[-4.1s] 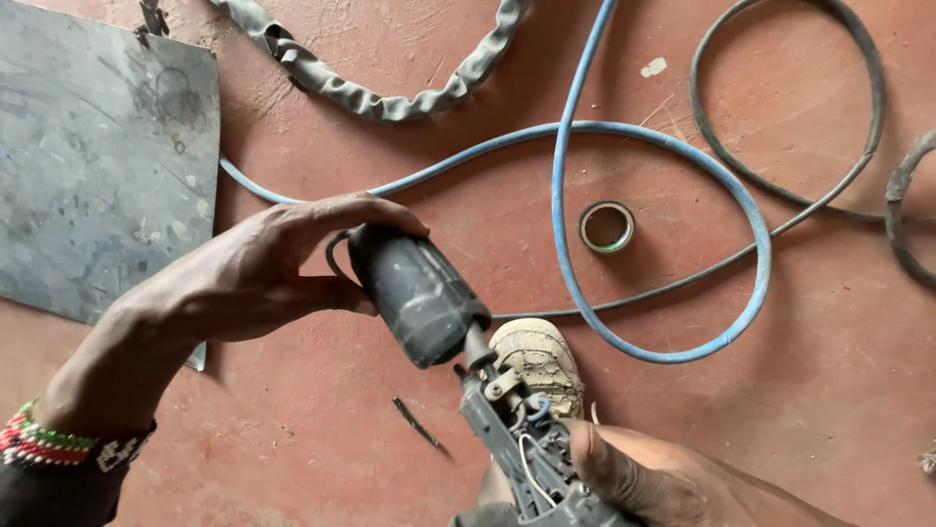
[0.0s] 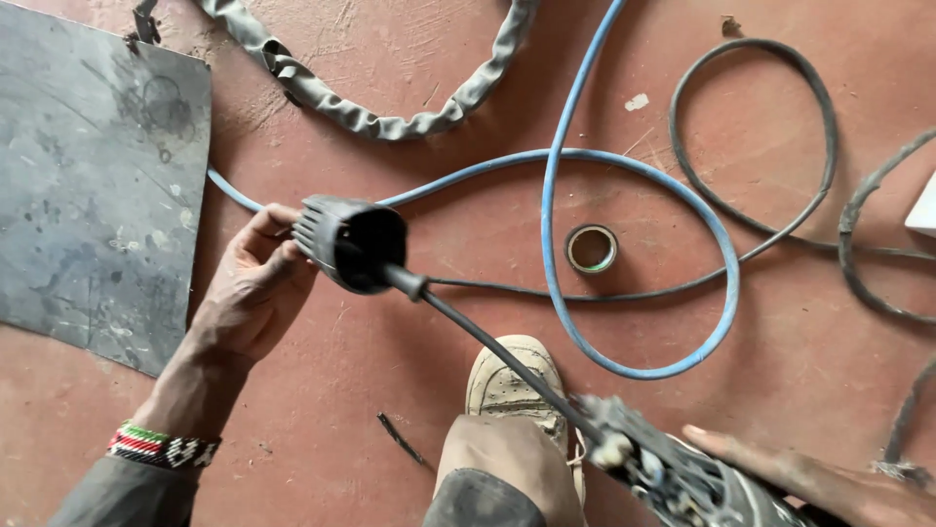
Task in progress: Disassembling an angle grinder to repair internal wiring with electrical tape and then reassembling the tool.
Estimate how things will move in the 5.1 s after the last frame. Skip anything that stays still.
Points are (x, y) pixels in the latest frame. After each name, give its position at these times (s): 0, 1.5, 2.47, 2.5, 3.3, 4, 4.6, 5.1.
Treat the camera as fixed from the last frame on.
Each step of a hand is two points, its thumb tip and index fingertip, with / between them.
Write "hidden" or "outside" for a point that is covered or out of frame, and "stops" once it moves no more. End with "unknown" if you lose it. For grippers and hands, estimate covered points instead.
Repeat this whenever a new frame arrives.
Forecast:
black vented grinder rear cover: (351, 243) (577, 233) (705, 298) (715, 302) (729, 313) (717, 322) (755, 348) (824, 361)
dark grinder power cord: hidden (543, 339) (582, 362) (583, 362) (608, 405) (589, 367) (627, 351) (473, 213)
left hand: (291, 250)/(306, 228) (550, 204)/(587, 172) (680, 244)/(719, 207) (683, 248)/(720, 212) (714, 254)/(735, 237) (703, 257)/(728, 246) (647, 311)/(683, 256) (490, 210)/(508, 199)

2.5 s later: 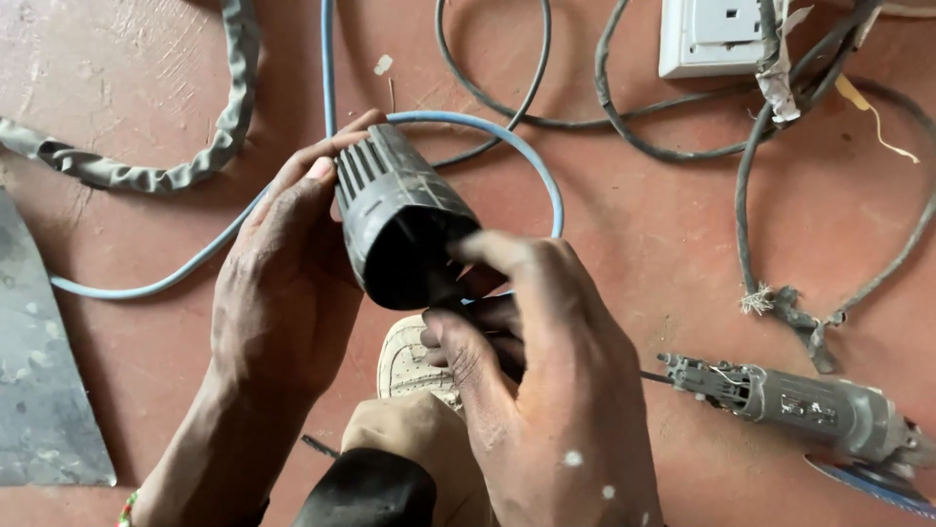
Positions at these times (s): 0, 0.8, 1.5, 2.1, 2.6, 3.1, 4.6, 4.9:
grey angle grinder: (812, 405) (812, 405) (812, 405) (812, 405) (812, 405) (812, 405) outside outside
black vented grinder rear cover: (405, 217) (420, 222) (429, 234) (445, 243) (552, 230) (535, 288) (770, 364) (755, 367)
dark grinder power cord: (475, 322) (513, 353) (489, 325) (522, 297) (352, 228) (276, 217) (388, 313) (281, 260)
left hand: (315, 181)/(371, 137) (343, 175)/(394, 154) (352, 182)/(408, 164) (382, 250)/(393, 188) (213, 217)/(223, 201) (420, 309)/(438, 293) (703, 386)/(741, 328) (710, 400)/(752, 335)
right hand: (444, 338)/(449, 254) (453, 296)/(477, 264) (466, 295)/(473, 261) (526, 325)/(516, 263) (558, 289)/(571, 207) (565, 355)/(571, 260) (833, 480)/(835, 433) (843, 367)/(813, 377)

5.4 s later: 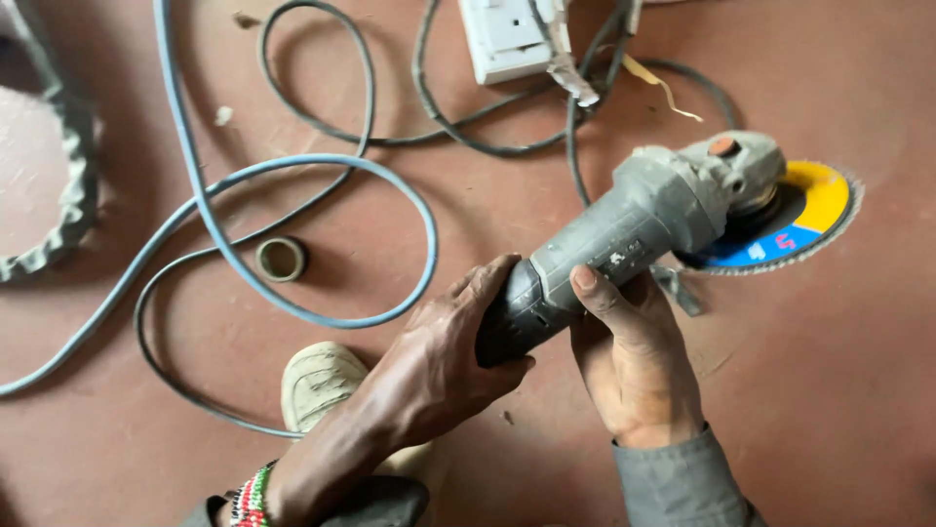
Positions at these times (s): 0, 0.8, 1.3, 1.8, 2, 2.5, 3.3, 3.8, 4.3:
grey angle grinder: (614, 242) (147, 246) (165, 188) (173, 182) (142, 172) (109, 183) outside outside outside
black vented grinder rear cover: (515, 319) (312, 380) (300, 307) (305, 301) (286, 294) (278, 276) (216, 430) (102, 424) (105, 408)
roll of black electrical tape: (279, 259) (279, 259) (279, 259) (279, 259) (279, 259) (279, 259) (279, 259) (279, 259) (239, 252)
left hand: (514, 362)/(518, 257) (291, 312)/(329, 244) (308, 330)/(319, 283) (301, 300)/(331, 276) (254, 245)/(320, 251) (210, 196)/(291, 204) (158, 308)/(213, 294) (65, 337)/(52, 360) (40, 328)/(76, 335)
right hand: (584, 281)/(587, 239) (315, 215)/(299, 243) (279, 178)/(280, 188) (278, 186)/(284, 197) (277, 165)/(284, 208) (276, 143)/(294, 193) (188, 269)/(209, 238) (274, 283)/(215, 243) (157, 295)/(143, 260)

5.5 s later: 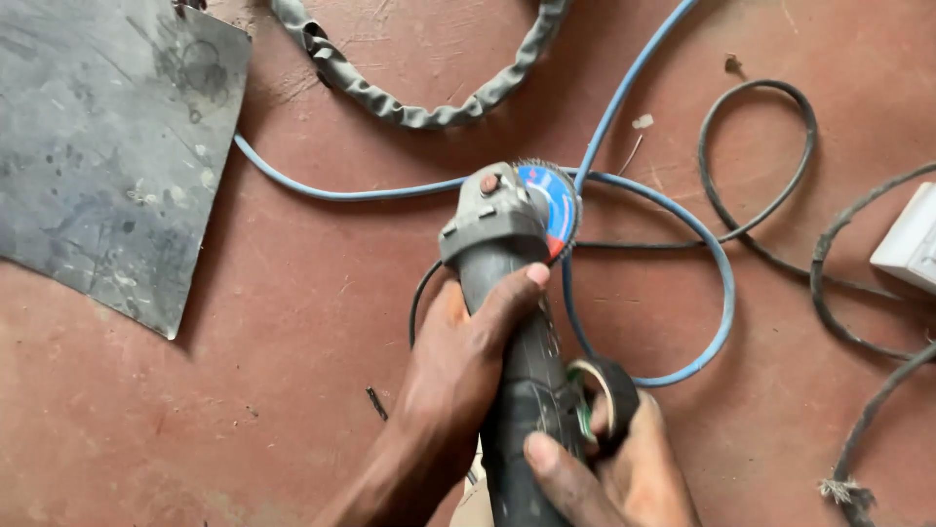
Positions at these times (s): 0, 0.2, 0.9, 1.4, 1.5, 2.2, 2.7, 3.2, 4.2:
grey angle grinder: (512, 300) (520, 328) (502, 277) (503, 263) (494, 261) (487, 262) (488, 261) (485, 260) (494, 264)
black vented grinder rear cover: (526, 461) (523, 471) (493, 410) (507, 406) (501, 408) (490, 410) stops
roll of black electrical tape: (603, 403) (601, 418) (577, 364) (571, 316) (563, 311) (571, 319) (573, 320) (571, 320) (578, 326)
left hand: (528, 273)/(531, 296) (522, 291)/(532, 329) (475, 331)/(478, 271) (496, 334)/(512, 321) (509, 344)/(507, 318) (501, 332)/(509, 331) (506, 332)/(514, 328) (506, 335)/(515, 326) (514, 344)/(517, 341)
right hand: (546, 450)/(573, 395) (548, 454)/(567, 408) (616, 374)/(571, 393) (545, 357)/(554, 323) (548, 350)/(548, 315) (534, 364)/(538, 341) (536, 364)/(539, 337) (536, 364)/(540, 338) (538, 369)/(543, 345)

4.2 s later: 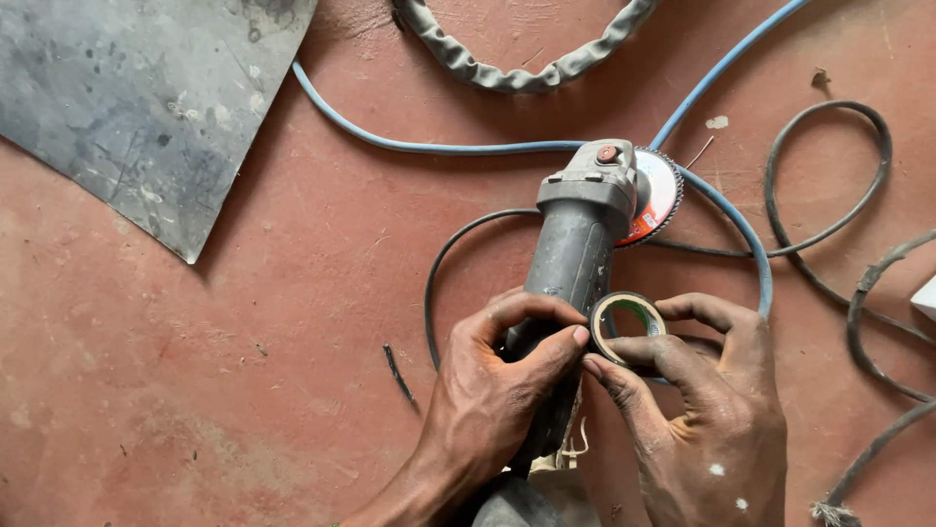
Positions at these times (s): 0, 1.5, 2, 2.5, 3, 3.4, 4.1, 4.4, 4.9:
grey angle grinder: (575, 252) (577, 251) (569, 252) (560, 235) (562, 169) (593, 162) (657, 155) (661, 147) (696, 119)
black vented grinder rear cover: (550, 410) (555, 411) (530, 393) (520, 371) (487, 284) (535, 294) (603, 292) (594, 282) (612, 283)
roll of black electrical tape: (627, 329) (646, 374) (678, 349) (663, 293) (712, 85) (649, 52) (761, 54) (777, 60) (781, 158)
left hand: (585, 342)/(584, 339) (579, 345)/(572, 350) (529, 335)/(540, 259) (529, 313)/(536, 266) (497, 173)/(560, 221) (566, 183)/(596, 183) (654, 150)/(679, 167) (655, 159)/(677, 148) (639, 133)/(682, 159)
right hand: (598, 371)/(610, 348) (701, 362)/(633, 342) (701, 381)/(712, 377) (634, 334)/(679, 236) (668, 121)/(727, 18) (625, 53)/outside (761, 49)/outside (767, 73)/outside (727, 173)/(823, 92)

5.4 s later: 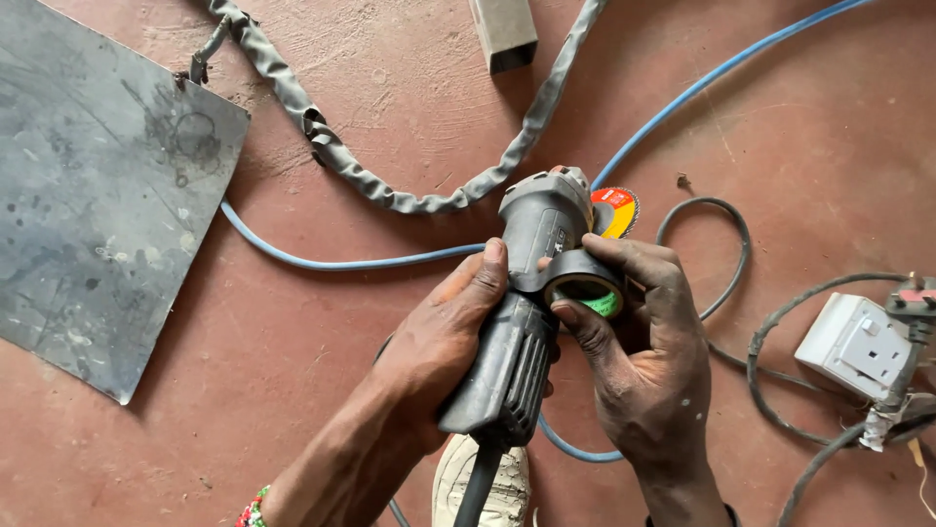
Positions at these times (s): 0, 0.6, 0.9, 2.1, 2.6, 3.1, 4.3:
grey angle grinder: (535, 239) (535, 242) (534, 234) (535, 248) (556, 284) (583, 289) (573, 288)
black vented grinder rear cover: (502, 370) (498, 364) (488, 348) (490, 363) (552, 432) (572, 408) (558, 418)
roll of black electrical tape: (582, 287) (593, 297) (585, 327) hidden hidden (510, 344) (541, 351)
left hand: (489, 243)/(541, 268) (516, 263)/(532, 259) (501, 248)/(530, 267) (507, 264)/(522, 289) (573, 328)/(538, 315) (517, 383)/(521, 329) (592, 353)/(542, 346)
right hand: (552, 312)/(591, 243) (602, 313)/(598, 264) (600, 342)/(581, 298) (519, 375)/(521, 335) (607, 362)/(548, 342) (610, 370)/(566, 337) (568, 391)/(588, 353)

